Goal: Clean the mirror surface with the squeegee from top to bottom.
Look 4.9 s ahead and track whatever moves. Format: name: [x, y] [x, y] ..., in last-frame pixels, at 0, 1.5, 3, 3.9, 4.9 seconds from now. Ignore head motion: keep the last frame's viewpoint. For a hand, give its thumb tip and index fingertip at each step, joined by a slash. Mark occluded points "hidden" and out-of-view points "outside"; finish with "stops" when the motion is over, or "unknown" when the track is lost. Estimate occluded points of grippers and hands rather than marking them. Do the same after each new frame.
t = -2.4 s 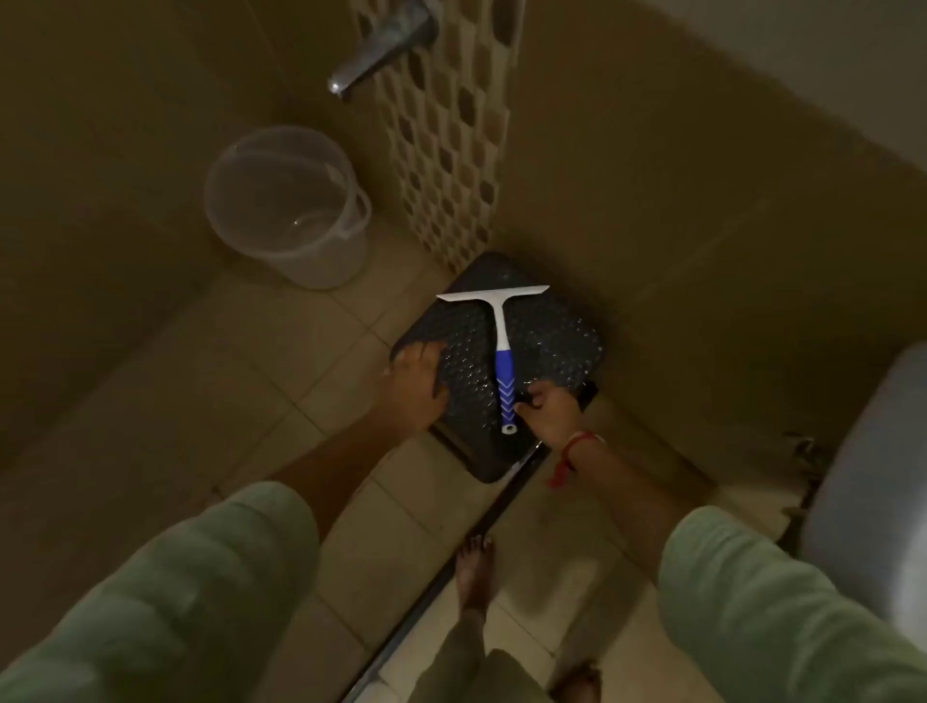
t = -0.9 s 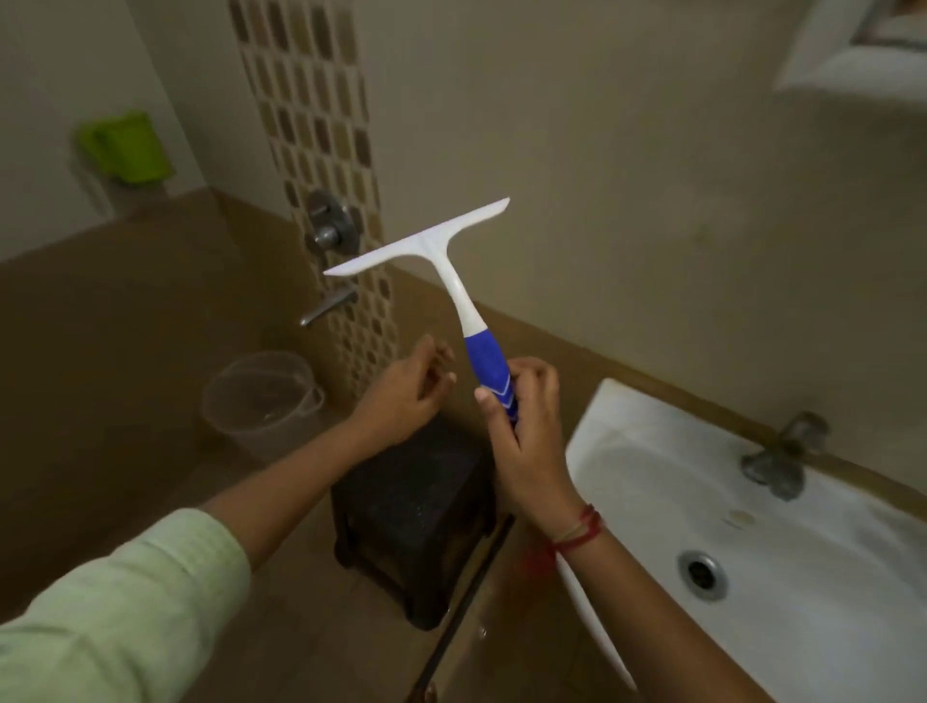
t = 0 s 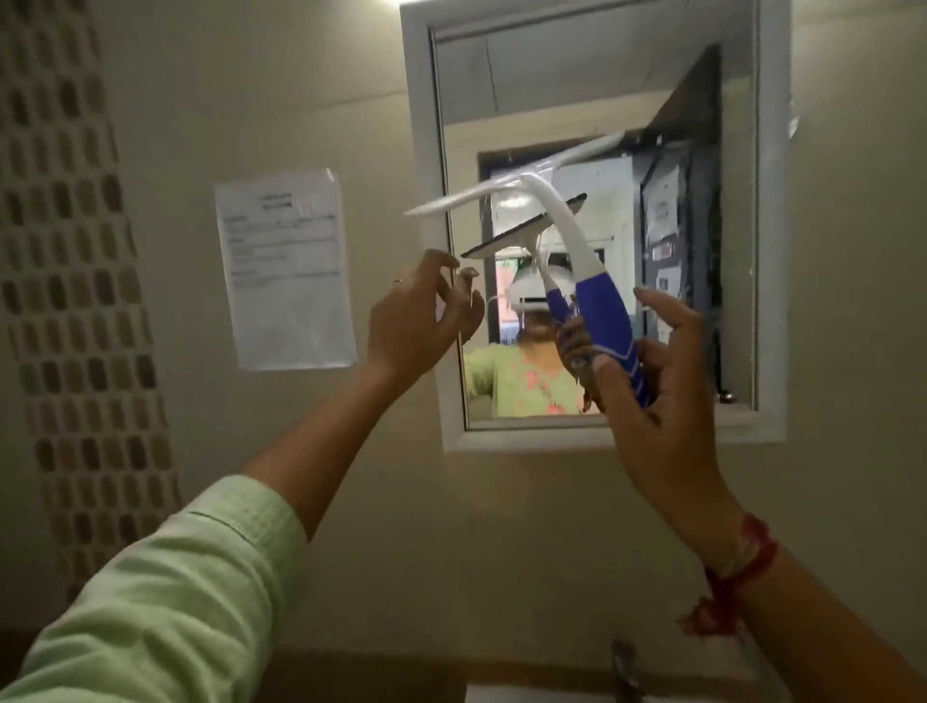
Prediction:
white squeegee with blue handle: [587, 265] [513, 87] [533, 209] [540, 273] [540, 305]
left hand: [461, 280]/[453, 264] [442, 220]/[429, 166] [430, 214]/[426, 170] [429, 213]/[425, 172] [428, 217]/[423, 178]
right hand: [596, 355]/[629, 297] [510, 151]/[531, 92] [517, 276]/[540, 221] [521, 337]/[540, 288] [519, 369]/[533, 322]

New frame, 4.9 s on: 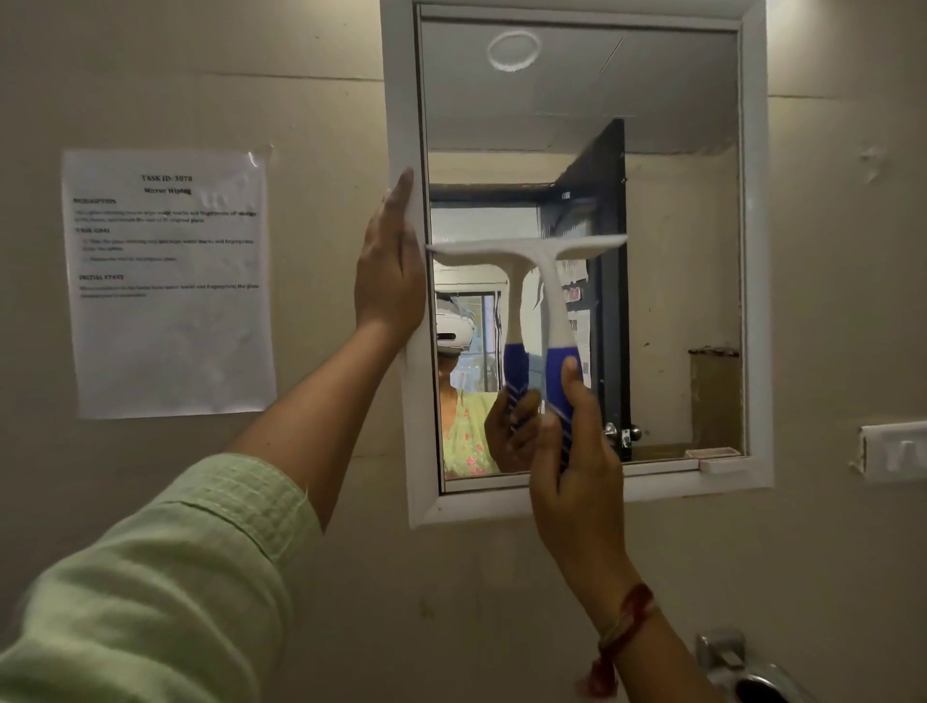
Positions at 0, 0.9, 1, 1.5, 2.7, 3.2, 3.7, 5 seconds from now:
white squeegee with blue handle: [559, 338] [565, 403] [566, 373] [568, 392] [561, 494] [568, 538] [571, 562] [596, 577]
left hand: [405, 223]/[400, 174] [402, 238]/[395, 186] [402, 238]/[395, 185] [404, 256]/[391, 208] [409, 272]/[386, 230] stops
right hand: [540, 419]/[561, 359] [542, 489]/[570, 424] [547, 459]/[571, 394] [554, 481]/[580, 414] [532, 587]/[564, 520] [537, 629]/[568, 573] [546, 652]/[570, 589] [578, 685]/[607, 609]

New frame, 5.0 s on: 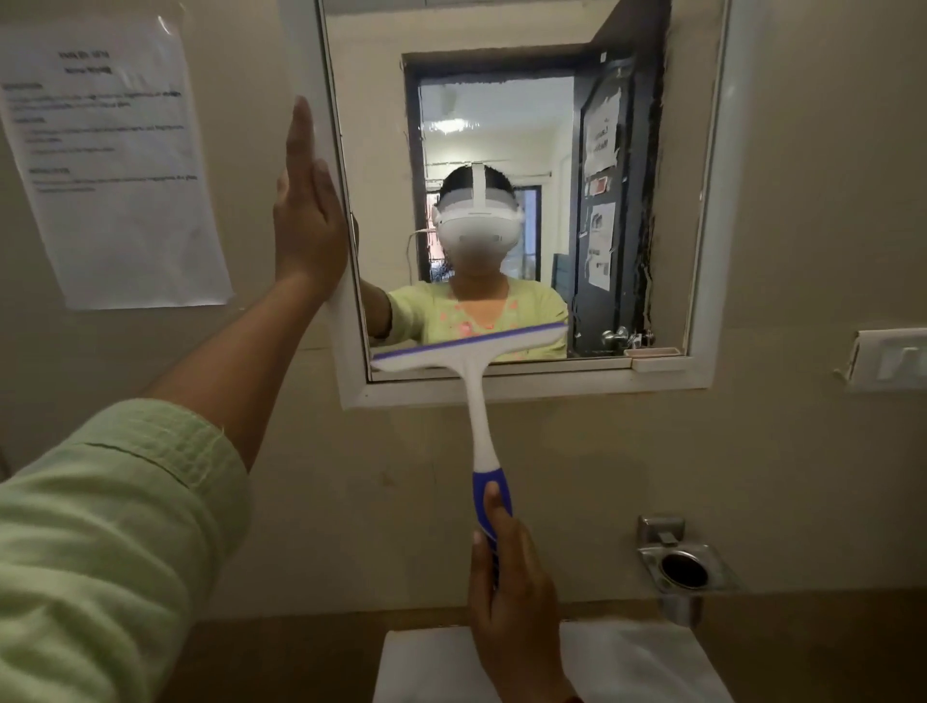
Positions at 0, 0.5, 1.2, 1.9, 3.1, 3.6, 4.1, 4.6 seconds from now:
white squeegee with blue handle: [484, 458] [541, 386] outside outside [552, 34] [557, 82] [559, 121] [553, 174]
right hand: [455, 540]/[480, 484] [502, 475]/[544, 415] [570, 89]/[605, 5] [552, 3]/outside [535, 133]/[561, 60] [538, 177]/[569, 101] [543, 211]/[568, 147] [538, 257]/[561, 197]

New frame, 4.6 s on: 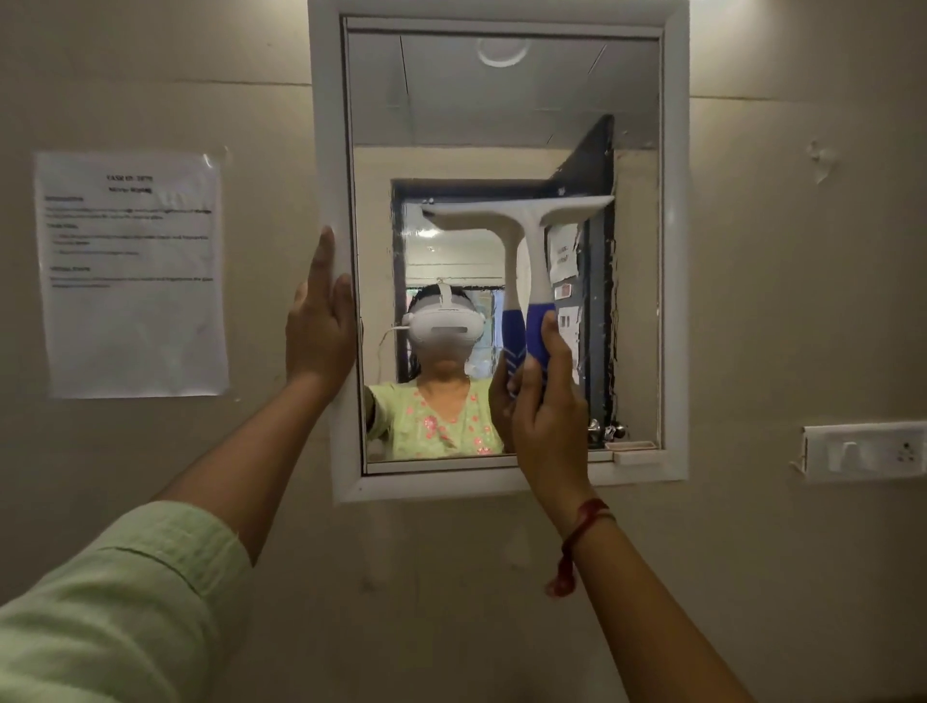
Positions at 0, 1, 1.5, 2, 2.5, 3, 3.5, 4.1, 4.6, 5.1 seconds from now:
white squeegee with blue handle: [540, 294] [564, 369] [563, 416] [562, 454] [553, 498] [543, 529] [548, 558] [563, 533] [572, 559] [577, 537]
right hand: [530, 360]/[547, 312] [548, 437]/[566, 390] [547, 484]/[568, 435] [543, 522]/[568, 478] [536, 571]/[553, 522] [530, 611]/[547, 554] [534, 638]/[551, 578] [545, 616]/[563, 563] [553, 655]/[577, 591] [568, 630]/[581, 571]

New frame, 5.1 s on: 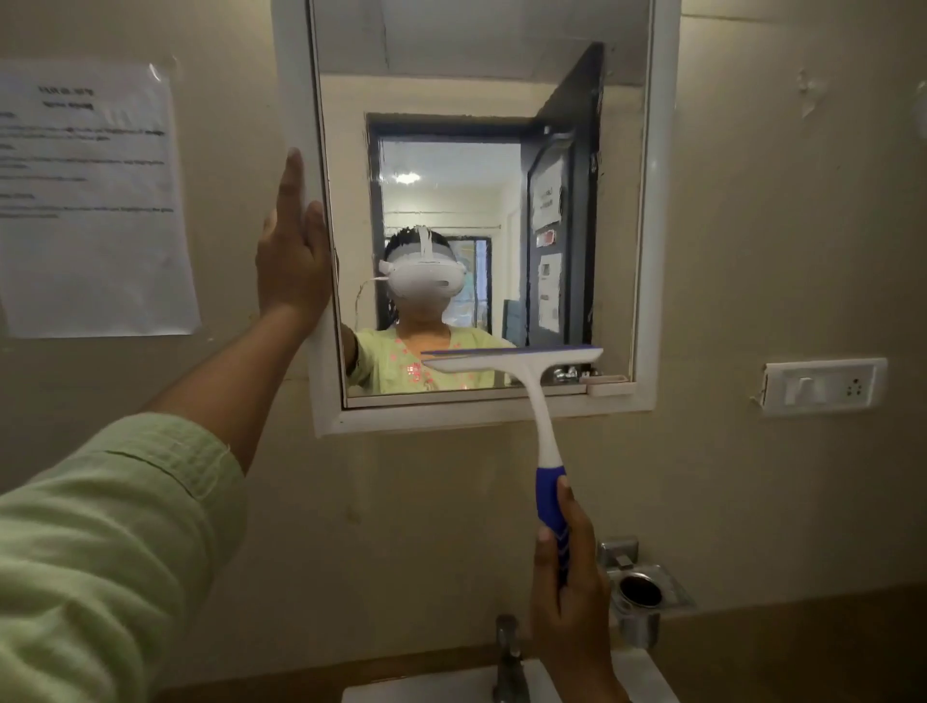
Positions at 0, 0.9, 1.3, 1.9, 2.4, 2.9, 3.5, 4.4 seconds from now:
white squeegee with blue handle: [549, 457] [607, 16] outside [599, 48] [595, 118] [594, 151] [593, 207] [590, 295]
right hand: [538, 538]/[552, 485] [590, 113]/[620, 57] [583, 79]/[616, 28] [581, 130]/[612, 81] [577, 190]/[605, 140] [574, 224]/[605, 173] [573, 278]/[601, 226] [565, 363]/[594, 310]

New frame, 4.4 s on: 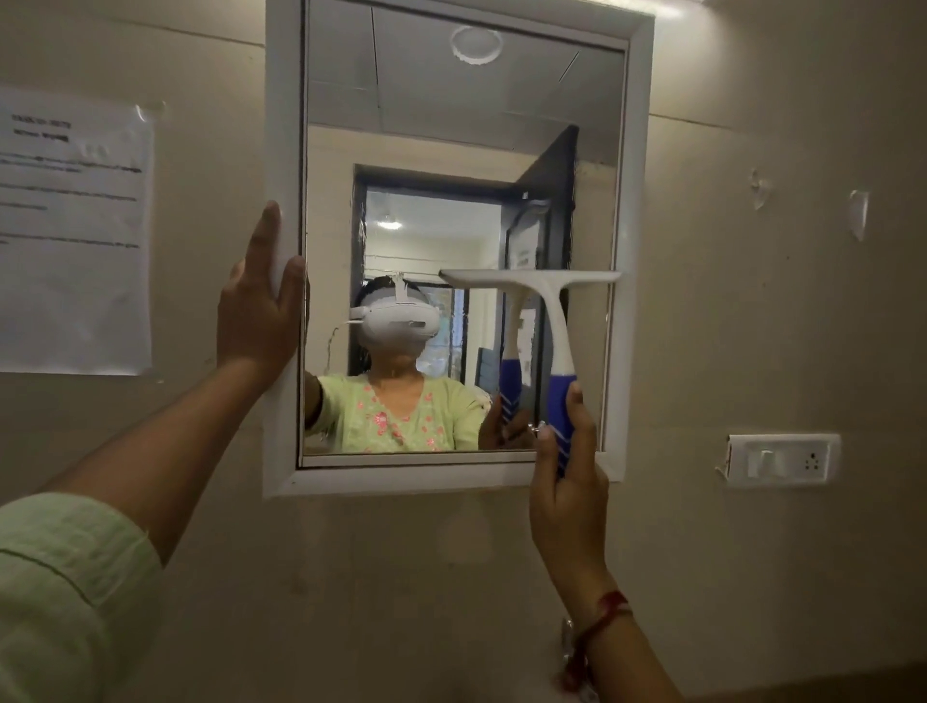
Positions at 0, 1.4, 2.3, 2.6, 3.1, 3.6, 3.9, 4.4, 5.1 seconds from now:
white squeegee with blue handle: [562, 365] [549, 484] [549, 536] [553, 511] [558, 531] [552, 545] [560, 546] [514, 450] [434, 33]
right hand: [536, 433]/[566, 381] [526, 553]/[553, 498] [518, 619]/[554, 563] [529, 600]/[567, 540] [533, 627]/[570, 563] [520, 644]/[557, 570] [548, 644]/[572, 565] [503, 558]/[534, 476] [425, 107]/[454, 50]

